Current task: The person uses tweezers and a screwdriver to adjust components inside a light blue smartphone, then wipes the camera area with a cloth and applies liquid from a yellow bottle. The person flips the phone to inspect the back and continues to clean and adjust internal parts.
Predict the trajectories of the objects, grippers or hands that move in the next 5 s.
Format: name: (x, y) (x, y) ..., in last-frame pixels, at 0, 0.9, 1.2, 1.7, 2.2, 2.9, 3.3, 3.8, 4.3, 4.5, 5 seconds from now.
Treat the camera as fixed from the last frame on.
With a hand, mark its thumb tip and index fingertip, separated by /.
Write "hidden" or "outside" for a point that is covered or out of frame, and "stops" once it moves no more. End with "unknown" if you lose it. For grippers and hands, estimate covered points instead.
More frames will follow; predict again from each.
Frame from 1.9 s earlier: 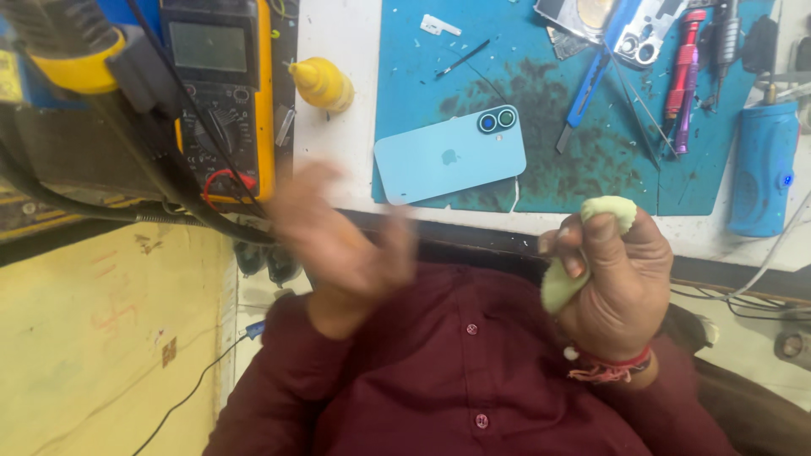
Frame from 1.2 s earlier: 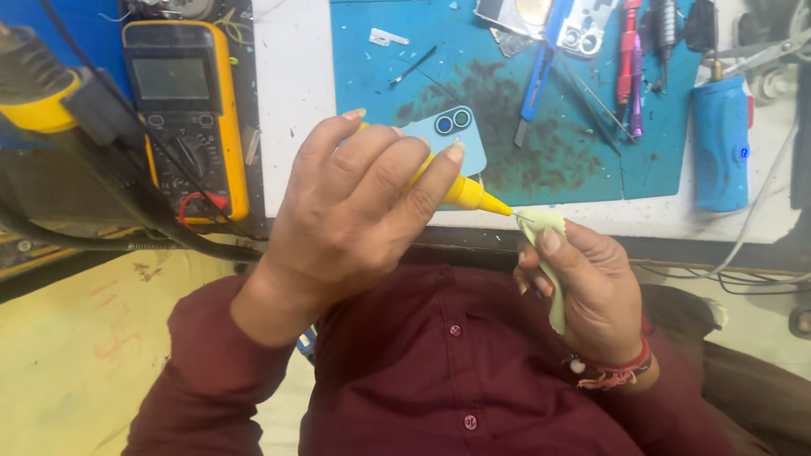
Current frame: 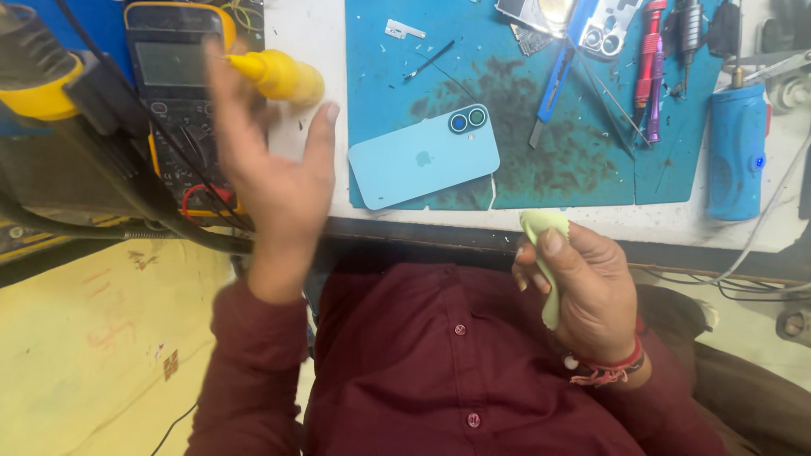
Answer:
light blue phone back panel: (424, 157) (487, 227) (491, 237) (495, 237) (498, 238) (501, 234) (499, 229) (498, 225) (497, 224) (498, 223) (503, 243)
light green cleaning cloth: (545, 238) (528, 221) (513, 212) (512, 224) (523, 230) (525, 238) (525, 240) (525, 239) (528, 239) (525, 232) (541, 242)
left hand: (329, 113)/(227, 53) (479, 218)/(494, 194) (484, 228)/(507, 208) (488, 236)/(515, 210) (491, 240)/(517, 214) (488, 247)/(514, 210) (486, 243)/(511, 203) (480, 242)/(510, 199) (479, 244)/(507, 197) (478, 243)/(505, 200) (489, 248)/(512, 224)
right hand: (554, 238)/(526, 224) (517, 237)/(518, 216) (518, 234)/(509, 207) (517, 238)/(509, 211) (528, 243)/(521, 222) (526, 247)/(523, 229) (513, 244)/(518, 223) (514, 253)/(519, 225) (514, 256)/(509, 232) (517, 241)/(522, 223) (524, 244)/(528, 225)

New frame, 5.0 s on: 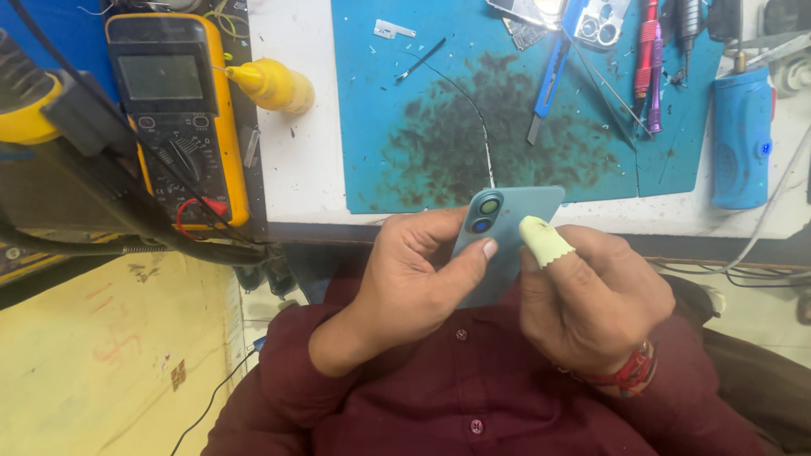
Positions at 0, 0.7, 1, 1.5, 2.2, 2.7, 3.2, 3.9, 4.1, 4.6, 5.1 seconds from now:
light blue phone back panel: (504, 244) (495, 232) (497, 232) (496, 231) (504, 250) (509, 245) (511, 258) (511, 259) (510, 259) (539, 254) (456, 213)
light green cleaning cloth: (544, 241) (517, 241) (523, 242) (522, 240) (592, 248) (598, 205) (597, 204) (601, 205) (599, 205) (621, 211) (570, 212)
left hand: (491, 249)/(513, 223) (484, 245)/(504, 206) (486, 246)/(507, 207) (481, 242)/(510, 199) (487, 245)/(507, 218) (497, 248)/(505, 190) (502, 243)/(506, 214) (501, 241)/(500, 205) (500, 245)/(504, 211) (501, 267)/(509, 241) (475, 279)/(512, 259)
right hand: (526, 243)/(529, 224) (527, 248)/(510, 225) (527, 246)/(511, 225) (515, 251)/(519, 227) (584, 258)/(577, 234) (553, 234)/(592, 190) (555, 228)/(577, 188) (560, 234)/(577, 199) (558, 235)/(577, 199) (594, 244)/(613, 199) (547, 282)/(554, 191)

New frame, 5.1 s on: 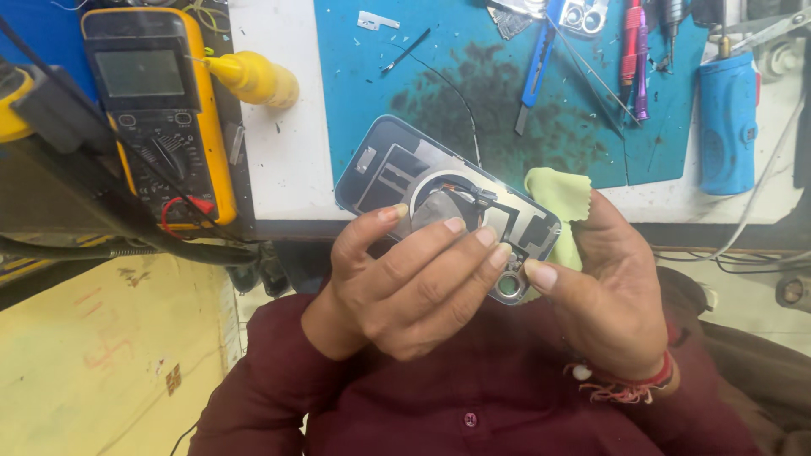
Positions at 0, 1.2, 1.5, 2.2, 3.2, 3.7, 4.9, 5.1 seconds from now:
light blue phone back panel: (446, 206) (444, 199) (443, 199) (441, 205) (440, 202) (422, 171) (467, 209) (466, 201)
light green cleaning cloth: (560, 203) (548, 204) (549, 202) (547, 204) (584, 184) (645, 69) (636, 51) (636, 51)
left hand: (466, 272)/(502, 250) (475, 275)/(501, 261) (476, 272)/(499, 263) (467, 279)/(490, 267) (462, 268)/(489, 253) (416, 165)/(403, 133) (429, 173)/(455, 166) (416, 162)/(452, 152)
right hand: (539, 273)/(544, 182) (527, 272)/(525, 184) (530, 271)/(524, 184) (532, 270)/(527, 187) (584, 209)/(575, 157) (619, 118)/(688, 80) (504, 210)/(496, 199) (502, 211)/(493, 196)

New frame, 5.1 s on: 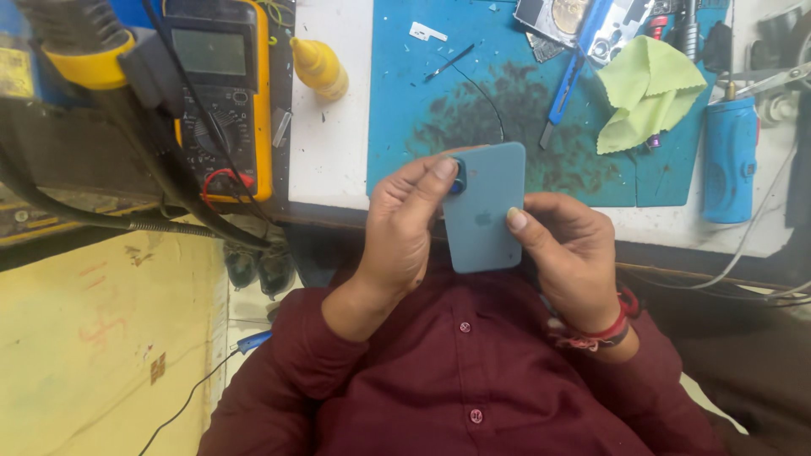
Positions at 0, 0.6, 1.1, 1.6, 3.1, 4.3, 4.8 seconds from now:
light blue phone back panel: (484, 208) (459, 180) (450, 197) (454, 169) (472, 140) (474, 142) (479, 145)
blue utility knife: (570, 76) (570, 76) (590, 48) (599, 55) stops
left hand: (443, 165)/(476, 159) (473, 194)/(465, 133) (460, 190)/(483, 151) (401, 139)/(480, 124) (471, 190)/(460, 186) (454, 190)/(487, 154) (455, 193)/(482, 162)
right hand: (515, 221)/(508, 207) (490, 238)/(497, 209) (566, 95)/(587, 82) (503, 206)/(519, 175) (493, 159)/(502, 128) (501, 149)/(505, 126) (507, 144)/(514, 132)

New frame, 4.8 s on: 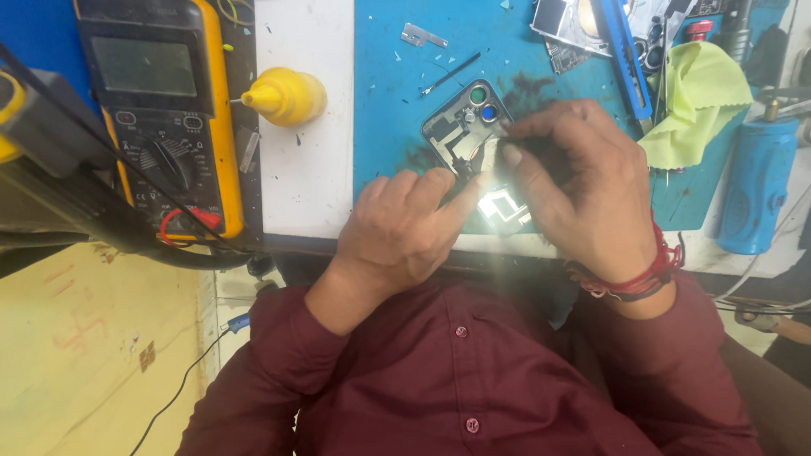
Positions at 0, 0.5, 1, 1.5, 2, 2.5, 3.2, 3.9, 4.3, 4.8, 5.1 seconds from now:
light blue phone back panel: (479, 155) (485, 162) (506, 182) (508, 191) (508, 194) (502, 220) (498, 228) (503, 213) stops
left hand: (450, 206)/(482, 173) (455, 208)/(465, 194) (500, 204)/(503, 180) (492, 215)/(505, 198) (486, 213)/(505, 200) (490, 197)/(498, 191) (463, 192)/(486, 197) (478, 233)/(492, 215) (486, 247)/(489, 238) (477, 242)/(494, 234) (479, 237)/(499, 224)
right hand: (510, 156)/(519, 142) (510, 153)/(515, 146) (534, 184)/(535, 175) (525, 206)/(533, 187) (522, 202)/(525, 187) (510, 216)/(513, 211) (508, 222)/(505, 211) (519, 214)/(516, 204) (519, 222)/(517, 211) (520, 224)/(517, 213) (525, 214)/(518, 206)

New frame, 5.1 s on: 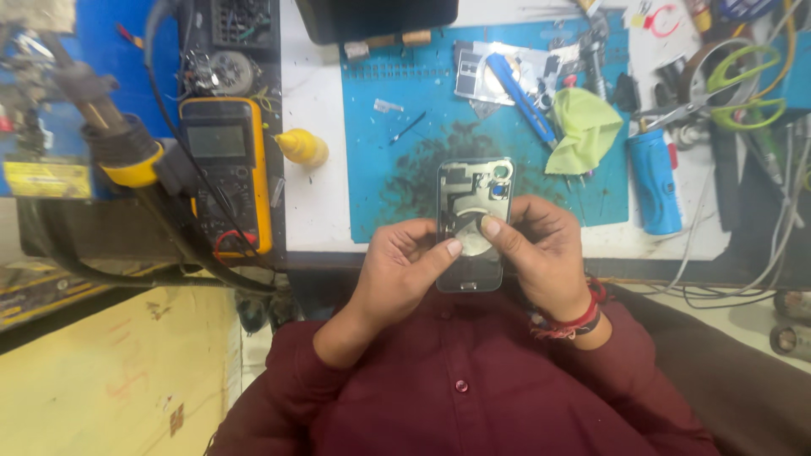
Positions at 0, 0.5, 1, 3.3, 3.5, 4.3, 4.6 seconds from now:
light blue phone back panel: (473, 224) (470, 222) (431, 214) (464, 211) (465, 214) (464, 204) (473, 197)
left hand: (454, 245)/(470, 235) (457, 233)/(466, 239) (422, 232)/(432, 219) (461, 229)/(473, 218) (462, 231)/(474, 220) (459, 227)/(449, 235) (474, 216)/(486, 205)
right hand: (490, 226)/(485, 221) (472, 214)/(463, 207) (463, 222)/(473, 184) unknown

